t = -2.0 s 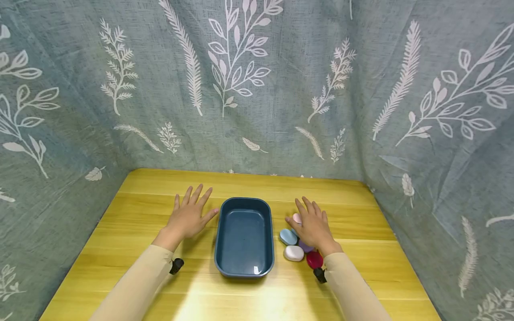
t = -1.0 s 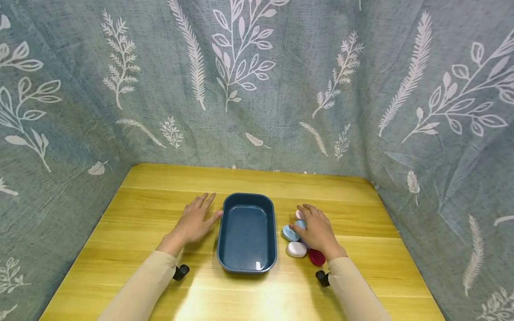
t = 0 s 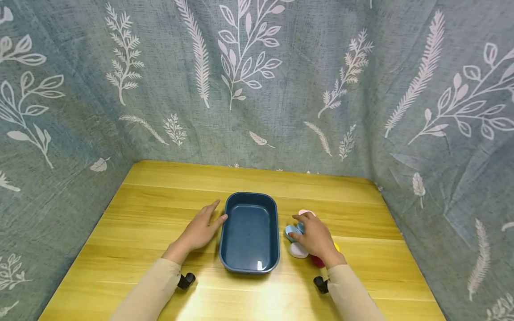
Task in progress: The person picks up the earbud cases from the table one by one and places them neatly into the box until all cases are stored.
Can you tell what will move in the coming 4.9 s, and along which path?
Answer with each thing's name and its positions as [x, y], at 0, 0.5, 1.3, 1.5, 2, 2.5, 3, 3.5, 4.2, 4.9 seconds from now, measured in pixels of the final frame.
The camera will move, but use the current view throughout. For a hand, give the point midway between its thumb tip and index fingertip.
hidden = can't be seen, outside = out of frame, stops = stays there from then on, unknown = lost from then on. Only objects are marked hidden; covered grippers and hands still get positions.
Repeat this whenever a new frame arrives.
left hand: [231, 205] [232, 211] [235, 217] stops

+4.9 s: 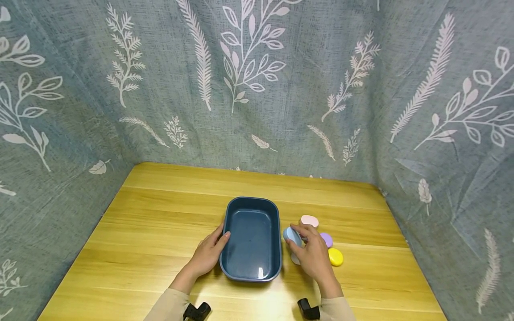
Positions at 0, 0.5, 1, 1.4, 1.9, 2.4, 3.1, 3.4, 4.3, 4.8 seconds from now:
light blue oval earbud case: [292, 235] [291, 234] [290, 232] [285, 232] [279, 235] [274, 238] [269, 242] [267, 243] [262, 251] [260, 257]
right hand: [294, 230] [293, 228] [290, 225] [285, 226] [279, 229] [274, 232] [269, 236] [267, 237] [261, 246] [258, 251]

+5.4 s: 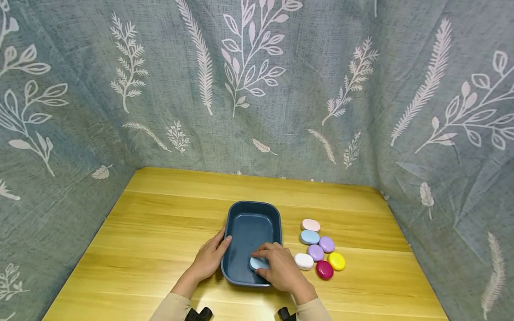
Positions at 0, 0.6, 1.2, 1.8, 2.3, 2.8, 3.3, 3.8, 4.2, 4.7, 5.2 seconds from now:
right hand: [259, 258] [259, 259] [258, 256] [262, 251] [270, 245] [281, 241] [290, 242] [296, 245] [299, 247] [302, 251] [303, 255]

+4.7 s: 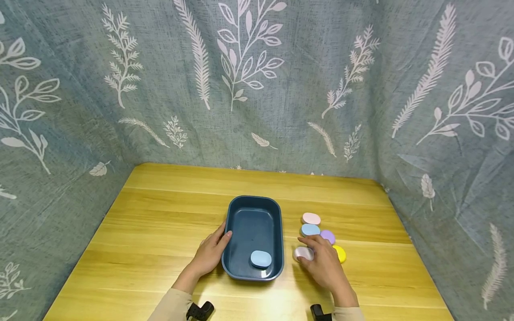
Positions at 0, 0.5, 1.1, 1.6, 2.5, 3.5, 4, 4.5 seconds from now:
white oval earbud case: [304, 254] [304, 255] [303, 255] [303, 254] [302, 251] [298, 244] [296, 239] [291, 237]
right hand: [303, 245] [304, 250] [303, 251] [302, 249] [301, 245] [299, 238] [297, 235] [293, 232]

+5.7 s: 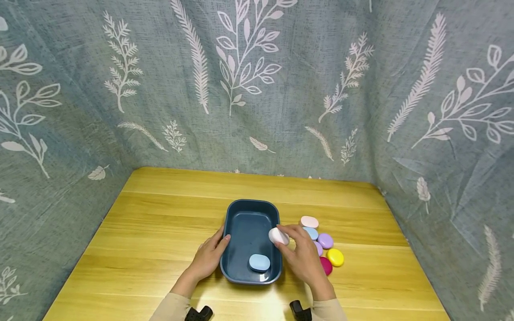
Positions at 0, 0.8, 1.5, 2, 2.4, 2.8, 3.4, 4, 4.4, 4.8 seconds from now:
white oval earbud case: [279, 236] [271, 237] [267, 239] [265, 240] [265, 241] [264, 241] stops
right hand: [281, 232] [274, 233] [270, 235] [267, 236] [266, 237] stops

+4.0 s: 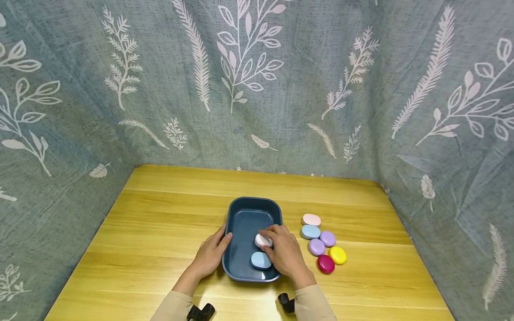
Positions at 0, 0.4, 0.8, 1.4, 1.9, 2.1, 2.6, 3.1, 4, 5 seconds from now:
right hand: [266, 236] [265, 236] [265, 237] [264, 237] [264, 236] [263, 236] [263, 236] [265, 233] [280, 226] [296, 223]

